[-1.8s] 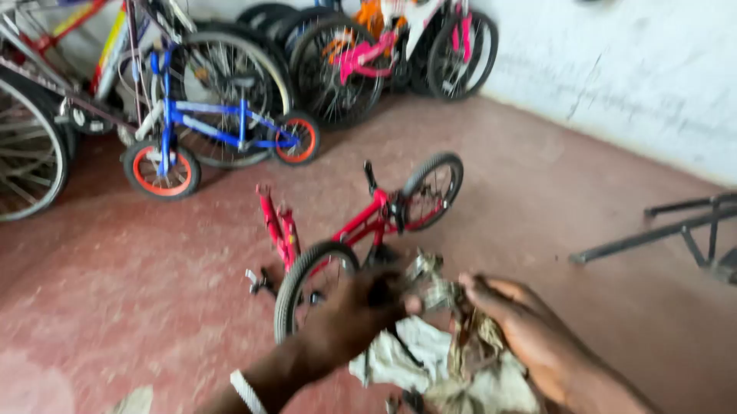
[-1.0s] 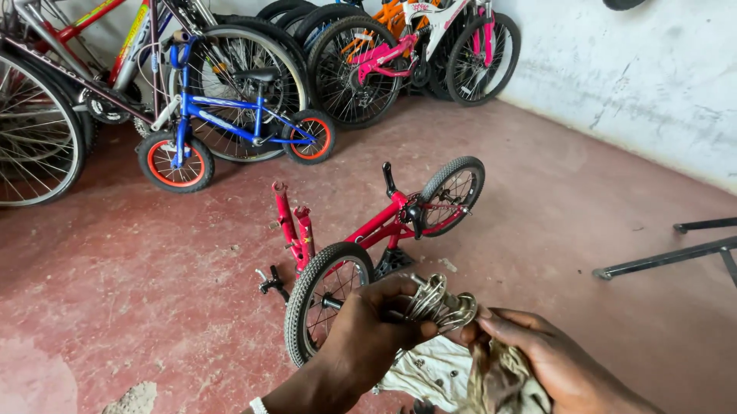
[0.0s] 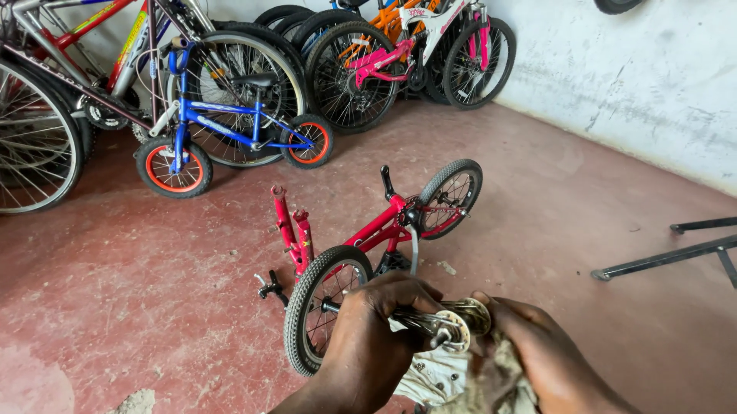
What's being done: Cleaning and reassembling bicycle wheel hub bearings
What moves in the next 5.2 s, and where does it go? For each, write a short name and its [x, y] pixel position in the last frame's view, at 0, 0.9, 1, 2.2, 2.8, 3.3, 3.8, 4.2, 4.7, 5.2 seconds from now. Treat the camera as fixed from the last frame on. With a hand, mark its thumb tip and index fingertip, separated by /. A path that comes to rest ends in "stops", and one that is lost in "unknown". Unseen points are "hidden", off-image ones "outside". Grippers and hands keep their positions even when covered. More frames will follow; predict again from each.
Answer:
metal wheel hub with loose spokes: [458, 323] [441, 310] [444, 306] [398, 305] [385, 346] [395, 347] [402, 353] [400, 357] [404, 361] [384, 358]
greasy crumpled rag: [497, 380] [477, 364] [471, 360] outside outside stops
black hub axle with cone: hidden hidden hidden [420, 311] [370, 371] [400, 372] [395, 371] [394, 374] [398, 378] [377, 373]
dark socket-head bolt: [440, 338] [458, 295] [462, 290] hidden hidden hidden hidden [422, 350] hidden hidden
left hand: [431, 344]/[444, 325] [425, 319]/[435, 313] [426, 319]/[438, 304] [395, 312]/[394, 297] [413, 326]/[397, 320] [404, 316]/[392, 307] [411, 324]/[408, 334] [409, 326]/[411, 342] [416, 329]/[406, 345] [392, 324]/[386, 308]
right hand: [475, 297]/[459, 317] [473, 300]/[470, 303] [478, 295]/[472, 306] [500, 385]/[507, 376] [463, 377]/[463, 375] [472, 376]/[473, 377] [430, 350]/[429, 340] [421, 354]/[426, 346] [430, 345]/[419, 363] [453, 375]/[455, 368]

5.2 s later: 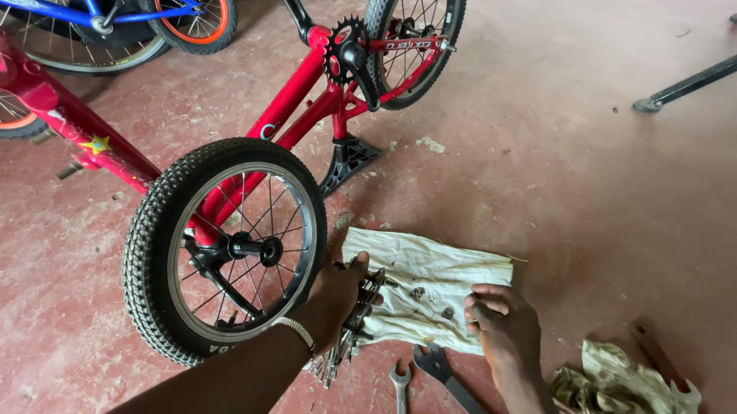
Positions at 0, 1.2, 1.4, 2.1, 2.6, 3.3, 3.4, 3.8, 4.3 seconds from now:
metal wheel hub with loose spokes: [362, 306] [380, 309] [382, 309] [376, 323] [365, 329] [363, 322] [366, 326] [370, 324] [380, 327]
black hub axle with cone: [355, 331] [380, 361] [382, 361] [369, 365] [352, 364] [348, 370] [345, 370] [357, 362] [373, 359]
left hand: [364, 254]/[352, 231] [380, 257]/[396, 304] [385, 258]/[397, 297] [382, 272]/[384, 313] [380, 285]/[365, 310] [374, 281]/[357, 312] [380, 288]/[360, 320] [382, 277]/[374, 316] [387, 270]/[382, 306]
right hand: [471, 302]/[472, 292] [471, 305]/[473, 296] [473, 304]/[471, 291] [449, 316]/[441, 309] [420, 322]/[419, 313] [450, 304]/[453, 308] [452, 307]/[451, 308] [440, 312]/[425, 323] [417, 307]/[419, 319]

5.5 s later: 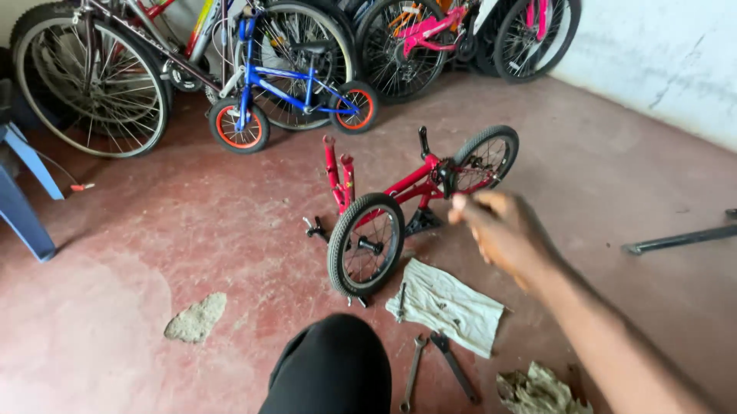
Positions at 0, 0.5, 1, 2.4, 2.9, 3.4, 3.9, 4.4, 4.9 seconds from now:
dark socket-head bolt: hidden [459, 230] hidden hidden hidden outside outside outside outside
right hand: [453, 195]/[454, 216] [459, 220]/[458, 224] outside unknown

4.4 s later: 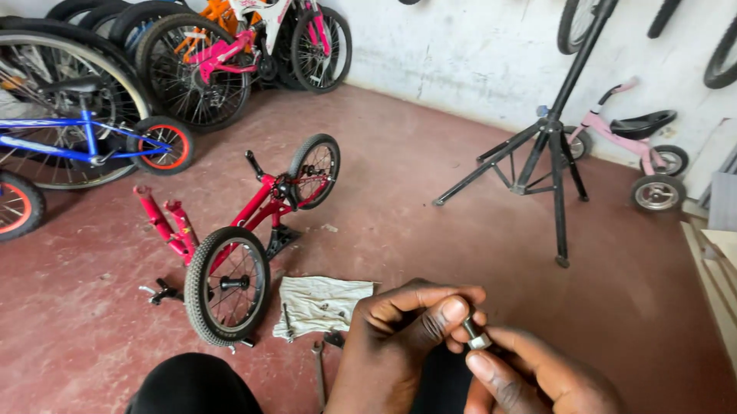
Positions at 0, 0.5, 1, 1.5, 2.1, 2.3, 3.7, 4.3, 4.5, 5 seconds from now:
black hub axle with cone: hidden hidden hidden hidden [284, 252] [290, 232] stops
dark socket-head bolt: [471, 328] [450, 315] [446, 313] [360, 249] [315, 238] [318, 220] stops
silver hex nut: [479, 342] [455, 330] [449, 323] [361, 264] [306, 241] [310, 222] stops
left hand: [465, 304]/[482, 294] [440, 295]/[460, 287] [442, 288]/[447, 285] [334, 270]/[372, 306] [289, 257]/[290, 263] [287, 243]/[284, 253] [299, 238]/[293, 252] [301, 236]/[295, 250] [300, 236]/[291, 249] [295, 236]/[285, 251]
right hand: [480, 357]/[459, 346] [458, 343]/[446, 332] [448, 333]/[451, 346] [355, 275]/[358, 271] [317, 221]/[318, 250] [317, 209]/[325, 236] [332, 216]/[321, 215] [333, 224]/[327, 217] stops

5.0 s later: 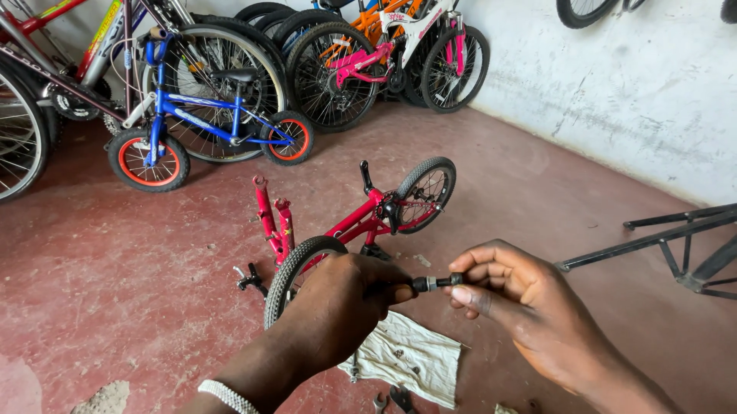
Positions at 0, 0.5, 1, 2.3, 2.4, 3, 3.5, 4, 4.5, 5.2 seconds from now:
dark socket-head bolt: [449, 281] [448, 277] [448, 285] [453, 276] [450, 279] [449, 290] [451, 298] [447, 293] [445, 289] [424, 286]
silver hex nut: [431, 283] [431, 279] [431, 285] [434, 280] [432, 283] [436, 290] [438, 297] [433, 292] [430, 288] [411, 290]
left hand: [408, 292]/[391, 310] [402, 291]/[397, 308] [405, 294]/[405, 307] [406, 291]/[404, 307] [405, 292]/[400, 310] [406, 302]/[394, 316] [403, 304]/[406, 312] [394, 301]/[410, 299] [400, 300]/[409, 292] [408, 311]/[398, 305]
right hand: [458, 292]/[453, 275] [466, 281]/[457, 267] [459, 290]/[430, 272] [456, 289]/[446, 270] [453, 292]/[442, 272] [455, 277]/[456, 312] [448, 269]/[456, 323] [453, 259]/[453, 335] [462, 253]/[444, 312] [426, 301]/[417, 277]

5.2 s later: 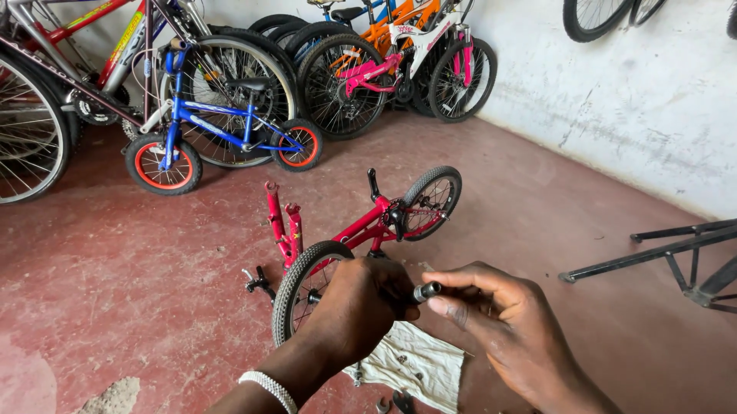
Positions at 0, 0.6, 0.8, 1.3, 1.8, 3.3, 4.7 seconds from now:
black hub axle with cone: [408, 299] [409, 293] [407, 284] [403, 287] [402, 294] [407, 293] [413, 297]
dark socket-head bolt: [432, 289] [446, 280] [455, 278] [448, 282] [447, 291] [476, 331] [475, 319]
silver hex nut: [419, 293] [432, 285] [440, 281] [434, 283] [435, 292] hidden hidden
left hand: [415, 313]/[405, 307] [416, 308]/[407, 301] [415, 297]/[417, 299] [403, 293]/[413, 287] [395, 295]/[406, 299] [413, 306]/[409, 304] [409, 316]/[403, 302]
right hand: [433, 304]/[425, 281] [441, 290]/[433, 275] [454, 294]/[439, 272] [445, 298]/[441, 281] [447, 297]/[438, 287] [437, 280]/[433, 305] [443, 287]/[432, 290]

